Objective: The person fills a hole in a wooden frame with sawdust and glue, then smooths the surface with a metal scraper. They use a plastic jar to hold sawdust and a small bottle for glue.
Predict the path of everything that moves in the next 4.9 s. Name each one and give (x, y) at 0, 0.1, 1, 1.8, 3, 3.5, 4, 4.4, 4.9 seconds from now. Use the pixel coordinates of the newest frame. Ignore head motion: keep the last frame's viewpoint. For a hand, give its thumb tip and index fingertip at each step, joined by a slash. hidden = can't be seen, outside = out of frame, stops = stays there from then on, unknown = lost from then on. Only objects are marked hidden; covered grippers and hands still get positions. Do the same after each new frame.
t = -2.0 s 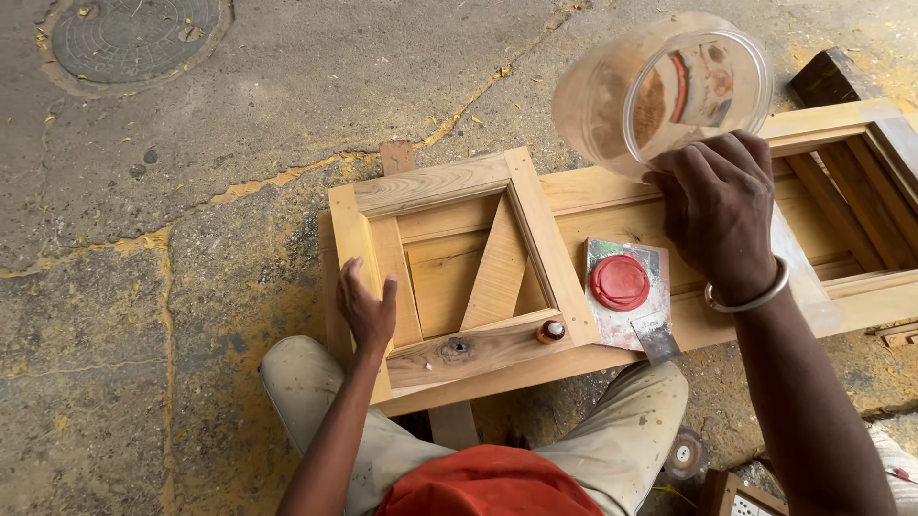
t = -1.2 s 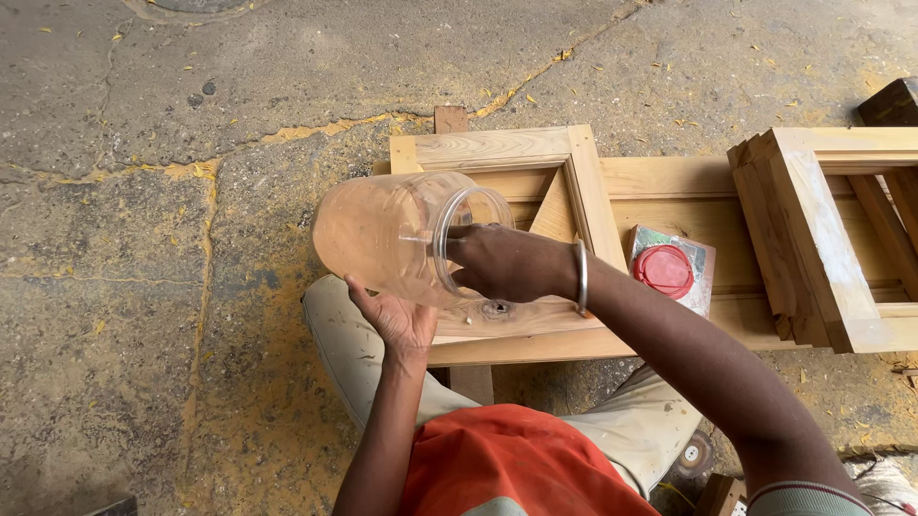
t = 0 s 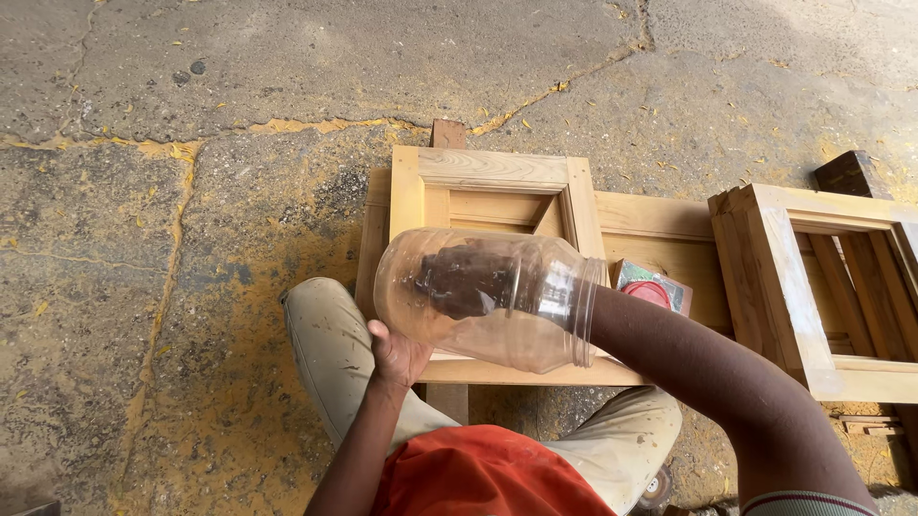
clear plastic jar: (485, 298) (482, 310) (400, 233) (408, 229) (404, 207) (447, 195) (413, 182) (393, 180) (386, 170)
left hand: (369, 326)/(413, 273) (377, 346)/(411, 281) (316, 299)/(342, 261) (321, 292)/(351, 259) (341, 253)/(359, 218) (403, 236)/(410, 200) (386, 243)/(387, 200) (389, 216)/(389, 199) (388, 214)/(391, 200)
right hand: (444, 307)/(437, 288) (441, 311)/(434, 296) (500, 307)/(503, 306) (484, 312)/(485, 306) (493, 286)/(495, 281) (512, 295)/(513, 274) (593, 395)/(592, 394) (551, 376)/(551, 373) (551, 373)/(551, 368)

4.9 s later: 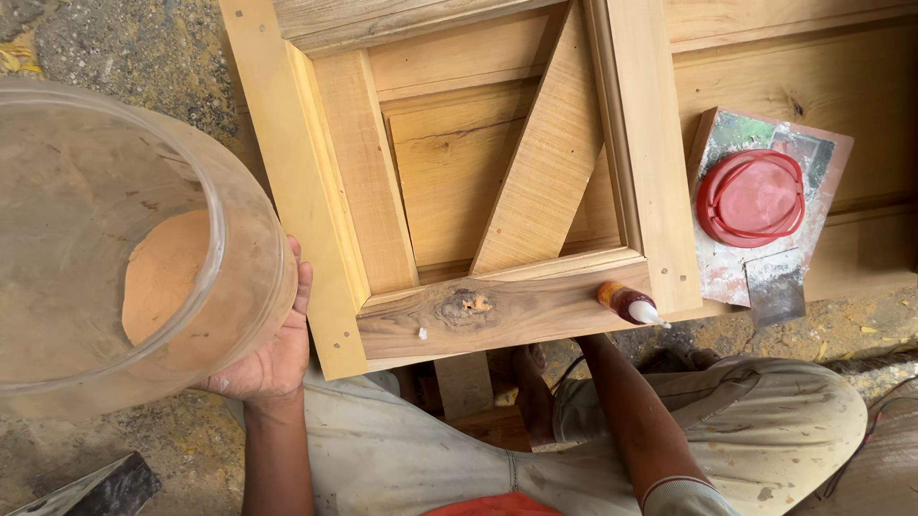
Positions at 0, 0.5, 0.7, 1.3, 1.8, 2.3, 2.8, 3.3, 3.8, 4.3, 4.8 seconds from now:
clear plastic jar: (129, 251) (47, 300) (140, 336) (383, 230) (458, 229) (484, 240) stops
thin wooden stick: hidden hidden (561, 421) hidden hidden (583, 318) (589, 424) (537, 395) (554, 357) (543, 326) (526, 330)
left hand: (163, 360)/(210, 238) (83, 422)/(139, 272) (89, 431)/(140, 280) (239, 212)/(302, 139) (337, 161)/(334, 114) (434, 241)/(401, 171) (553, 461)/(550, 417) (507, 389)/(512, 390) (479, 326)/(492, 304) (467, 326)/(494, 299) (464, 320)/(483, 306)
right hand: (557, 290)/(556, 282) (556, 385)/(551, 365) (577, 420)/(567, 403) (551, 397)/(556, 386) (485, 335)/(496, 325) (617, 328)/(619, 330) (613, 425)/(618, 428) (541, 403)/(551, 375) (558, 368)/(564, 351) (543, 341)/(550, 325) (530, 340)/(535, 330)

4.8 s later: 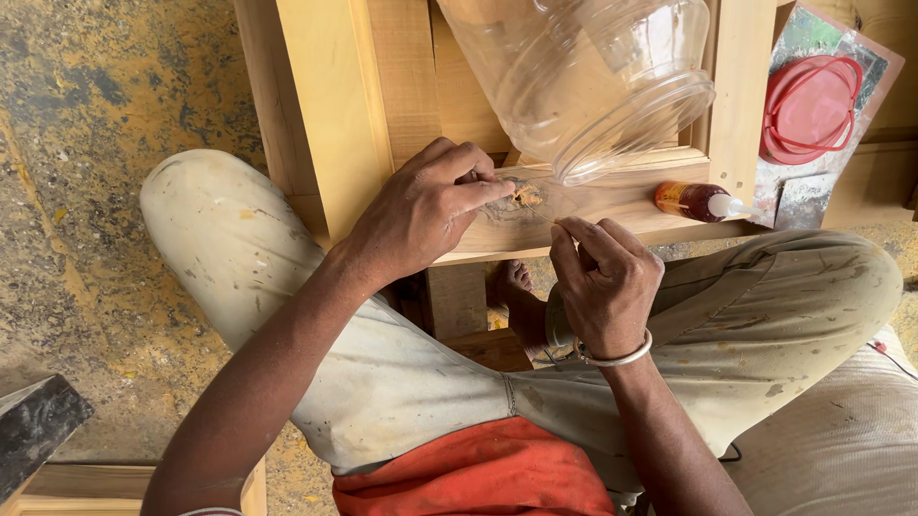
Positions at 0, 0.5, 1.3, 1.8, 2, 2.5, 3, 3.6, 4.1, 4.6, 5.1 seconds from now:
thin wooden stick: (554, 219) (546, 216) (541, 203) (529, 209) (523, 213) (526, 218) (542, 218) (525, 219) (525, 216) (544, 223) hidden
left hand: (484, 204)/(509, 188) (474, 205)/(515, 201) (459, 189)/(514, 185) (467, 194)/(515, 187) (461, 191)/(516, 188) (468, 190)/(522, 184) (467, 190)/(526, 189) (463, 194)/(521, 198) (469, 195)/(518, 195) (464, 186)/(513, 184) (447, 174)/(495, 177)
right hand: (557, 230)/(564, 219) (550, 225)/(558, 216) (554, 225)/(560, 216) (529, 234)/(535, 230) (524, 235)/(531, 231) (526, 244)/(533, 244) (539, 237)/(546, 238) (535, 233)/(539, 231) (536, 237)/(542, 229) (544, 233)/(551, 232) (541, 230)/(550, 239)

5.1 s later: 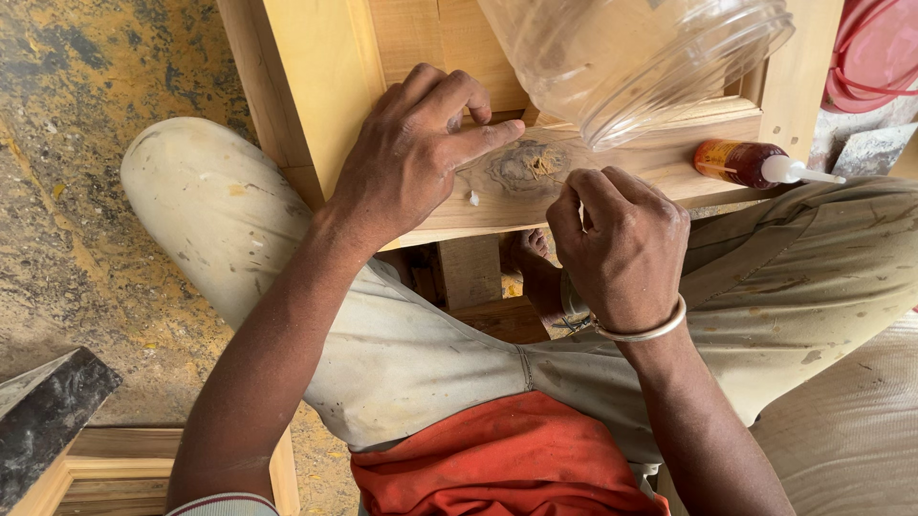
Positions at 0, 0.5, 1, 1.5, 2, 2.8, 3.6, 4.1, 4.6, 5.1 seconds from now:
clear plastic jar: (631, 46) (631, 46) (631, 46) (631, 46) (631, 46) outside outside (602, 8) (625, 9) (632, 9)
thin wooden stick: hidden hidden hidden hidden (636, 175) hidden (585, 201) (562, 180) (566, 176) (568, 172)
left hand: (463, 129)/(518, 131) (460, 134)/(516, 130) (459, 131)/(518, 129) (432, 126)/(480, 110) (564, 118)/(565, 37) (448, 35)/outside (415, 32)/outside (426, 26)/outside (433, 21)/outside (434, 15)/(432, 23)
right hand: (569, 193)/(578, 203) (568, 187)/(577, 196) (570, 175)/(573, 186) (590, 189)/(595, 187) (628, 221)/(647, 184) outside (577, 232)/(575, 235) (532, 203)/(523, 195) (532, 203)/(528, 187) (530, 198)/(530, 186)

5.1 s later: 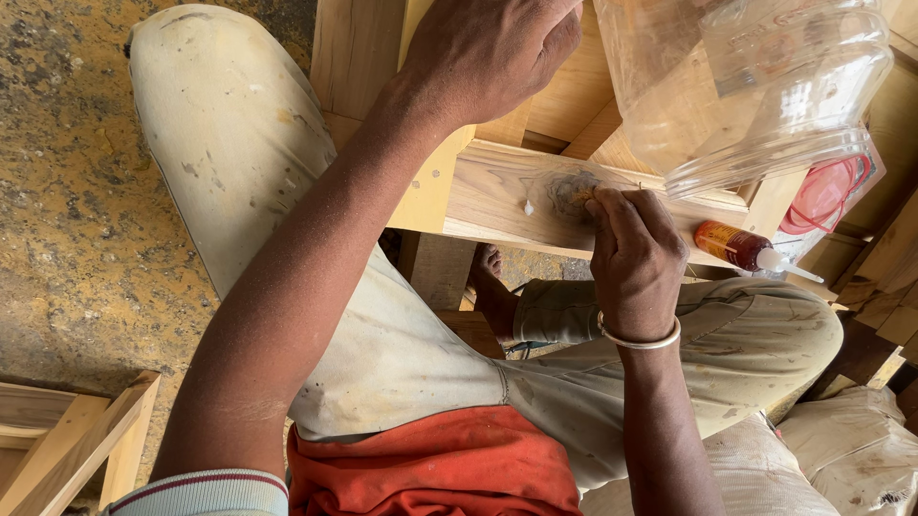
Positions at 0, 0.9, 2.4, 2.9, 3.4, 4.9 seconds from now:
clear plastic jar: (739, 72) (719, 44) (760, 112) stops
thin wooden stick: (640, 188) (651, 226) (673, 225) (678, 229) (699, 252) (681, 236)
left hand: (572, 10)/(560, 15) (538, 7)/outside (583, 190)/(583, 179) (573, 186)/(585, 188) (570, 167)/(580, 163) (576, 196)/(589, 180)
right hand: (593, 203)/(599, 192) (712, 172)/(705, 178) (595, 209)/(604, 194) (593, 211)/(605, 196) (598, 209)/(608, 188) (595, 219)/(596, 198)

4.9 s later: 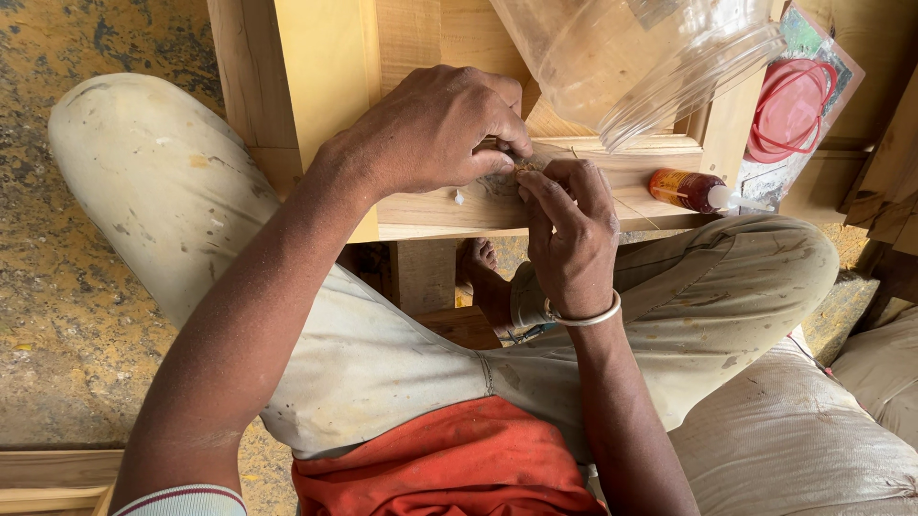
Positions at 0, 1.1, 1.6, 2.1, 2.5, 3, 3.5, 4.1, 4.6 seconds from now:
thin wooden stick: (617, 196) (630, 205) (570, 174) (587, 254) (582, 197) (571, 219) (569, 214) (567, 217) (577, 218)
left hand: (506, 175)/(517, 156) (498, 157)/(507, 135) (519, 191)/(511, 151) (516, 185)/(522, 142) (510, 177)/(525, 144) stops
right hand: (530, 195)/(522, 174) (541, 190)/(527, 167) (581, 183)/(588, 188) (582, 211)/(573, 198) (551, 197)/(559, 182) (538, 193)/(540, 182) (536, 192)/(538, 179) (534, 192)/(536, 181) (544, 196)/(546, 180)

